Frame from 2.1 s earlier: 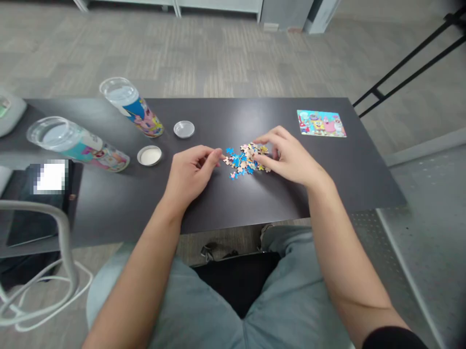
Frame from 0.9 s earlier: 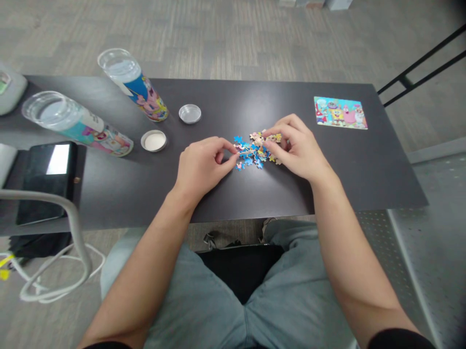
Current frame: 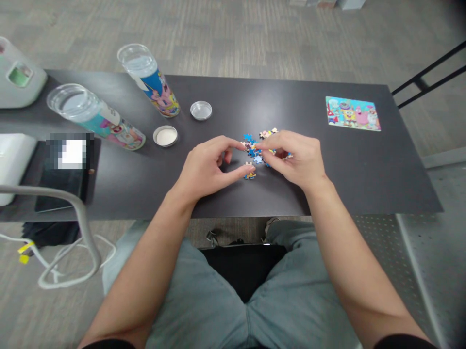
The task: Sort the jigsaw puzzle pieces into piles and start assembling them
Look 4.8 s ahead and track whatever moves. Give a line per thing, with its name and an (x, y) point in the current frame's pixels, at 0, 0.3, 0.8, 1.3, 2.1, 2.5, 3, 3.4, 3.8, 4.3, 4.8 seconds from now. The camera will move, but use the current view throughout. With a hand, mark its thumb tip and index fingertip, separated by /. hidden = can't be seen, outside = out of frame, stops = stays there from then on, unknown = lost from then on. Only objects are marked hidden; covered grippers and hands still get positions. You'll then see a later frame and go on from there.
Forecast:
orange puzzle piece: hidden hidden hidden hidden (237, 149) (235, 149) (237, 152) (237, 151) (239, 156) stops
pink puzzle piece: hidden hidden hidden hidden (267, 153) (267, 153) (254, 159) (255, 161) (252, 162) (248, 167) (239, 164)
left hand: (250, 168)/(244, 153) (246, 180)/(245, 172) (244, 160)/(242, 150) (254, 167)/(263, 155) (236, 151)/(237, 149) (226, 152)/(231, 147) (230, 157)/(231, 155) (235, 157)/(234, 151) (231, 157)/(239, 153) (249, 164)/(240, 157) (242, 158)/(236, 160)
right hand: (261, 149)/(251, 152) (265, 148)/(258, 148) (290, 158)/(291, 151) (282, 152)/(280, 140) (283, 144)/(285, 144) (282, 141)/(279, 144) (258, 159)/(254, 165) (263, 159)/(258, 160) (254, 166)/(252, 163) (269, 157)/(265, 156) (266, 160)/(269, 155)

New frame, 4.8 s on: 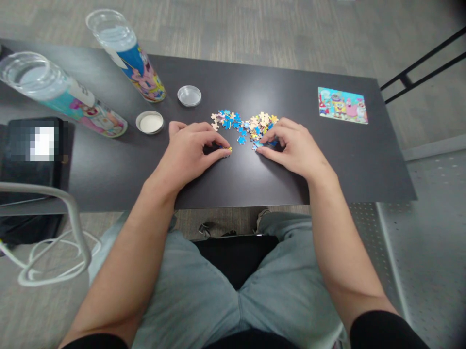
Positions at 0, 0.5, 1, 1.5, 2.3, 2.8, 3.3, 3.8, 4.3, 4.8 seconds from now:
blue and green puzzle piece: (267, 145) (255, 151) (240, 158) (229, 176) stops
blue puzzle piece: hidden hidden hidden hidden hidden (266, 144) (266, 145) (302, 143) (298, 143) (242, 161)
orange puzzle piece: (229, 149) (227, 148) (227, 148) (227, 148) (227, 148) (232, 149) (255, 155) hidden hidden hidden
pink puzzle piece: (230, 155) (222, 151) hidden hidden (221, 147) (231, 154) hidden hidden hidden hidden
left hand: (233, 148)/(227, 151) (224, 147)/(224, 148) (233, 147)/(225, 144) (234, 152)/(224, 148) (217, 141)/(218, 136) (233, 151)/(231, 150) (254, 158)/(256, 156) (283, 156)/(283, 159) (249, 146)/(241, 147) (233, 171)/(226, 161)
right hand: (257, 151)/(261, 147) (256, 155)/(255, 151) (248, 159)/(245, 156) (256, 154)/(255, 151) (248, 157)/(249, 154) (271, 149)/(268, 144) (270, 149)/(271, 148) (299, 145)/(304, 143) (294, 148)/(306, 143) (242, 155)/(244, 154)

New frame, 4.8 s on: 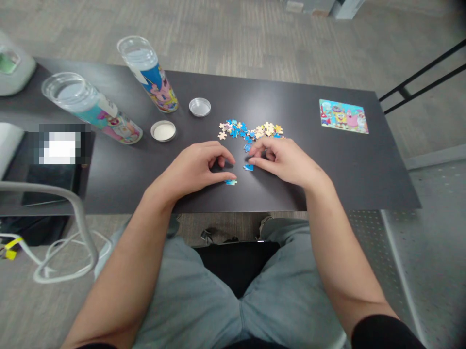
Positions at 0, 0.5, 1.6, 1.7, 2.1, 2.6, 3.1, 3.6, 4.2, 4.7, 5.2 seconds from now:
blue puzzle piece: (248, 148) (237, 162) (229, 170) stops
blue and yellow puzzle piece: hidden hidden (245, 152) (239, 156) (236, 162) (230, 161) (230, 161) (230, 161) (230, 161) (230, 161) hidden
left hand: (240, 177)/(233, 167) (232, 159)/(230, 159) (233, 152)/(230, 151) (234, 153)/(231, 152) (238, 158)/(233, 151) (233, 159)/(232, 151) stops
right hand: (248, 161)/(250, 160) (243, 159)/(237, 161) (245, 159)/(239, 147) (244, 161)/(238, 147) (263, 145)/(262, 139) (266, 138)/(267, 139) (291, 146)/(297, 145) (279, 141)/(278, 138) (292, 143)/(291, 141) (274, 141)/(276, 136) (259, 142)/(267, 137)

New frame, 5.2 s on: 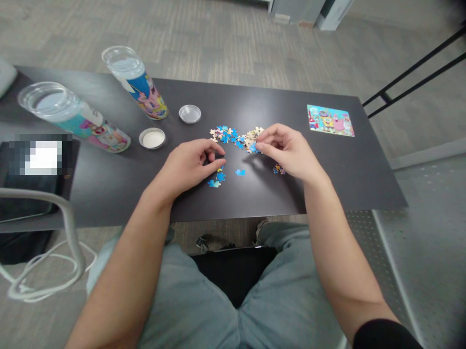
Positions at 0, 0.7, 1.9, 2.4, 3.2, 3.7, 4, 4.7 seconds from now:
yellow puzzle piece: hidden (266, 142) (241, 176) (236, 178) (234, 182) stops
left hand: (225, 164)/(223, 158) (228, 166)/(223, 156) (228, 161)/(225, 157) (237, 175)/(225, 156) (236, 171)/(226, 155) stops
right hand: (250, 148)/(258, 143) (268, 144)/(268, 142) (244, 167)/(245, 163) (263, 156)/(264, 151) (255, 156)/(255, 148) (262, 168)/(260, 156) (273, 161)/(270, 157) (254, 155)/(253, 148)

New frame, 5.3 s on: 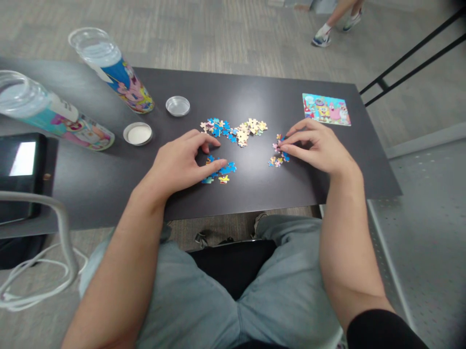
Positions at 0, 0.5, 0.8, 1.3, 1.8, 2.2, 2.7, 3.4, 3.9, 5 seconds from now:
right hand: (279, 148)/(277, 148) (260, 133)/(258, 126) (263, 135)/(260, 131) (269, 136)/(261, 127) (263, 138)/(259, 132) (263, 138)/(261, 135) (271, 138)/(270, 130) (263, 152)/(264, 149) (237, 155)/(251, 155) (272, 143)/(266, 140)

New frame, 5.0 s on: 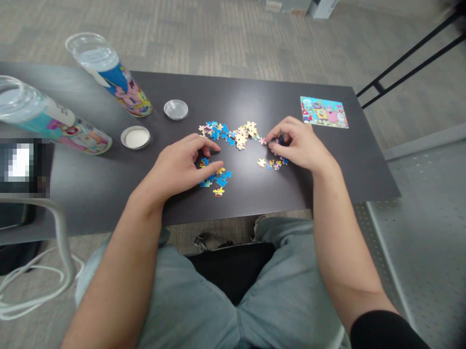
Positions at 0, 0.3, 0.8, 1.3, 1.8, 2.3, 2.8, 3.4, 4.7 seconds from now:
green patterned puzzle piece: (258, 138) (258, 138) (256, 139) (249, 157) (230, 174) (230, 174) (230, 174) hidden hidden
left hand: (224, 165)/(219, 155) (224, 164)/(218, 154) (224, 164)/(218, 154) (225, 163)/(218, 153) (224, 166)/(219, 154) (223, 162)/(218, 152) (225, 164)/(218, 153) (231, 173)/(220, 153) (222, 167)/(218, 154)
right hand: (271, 146)/(265, 143) (265, 141)/(264, 138) (258, 144)/(253, 141) (249, 165)/(245, 162) (252, 138)/(247, 132) (245, 163)/(242, 164) (240, 171)/(244, 167) (243, 146)/(238, 140) unknown

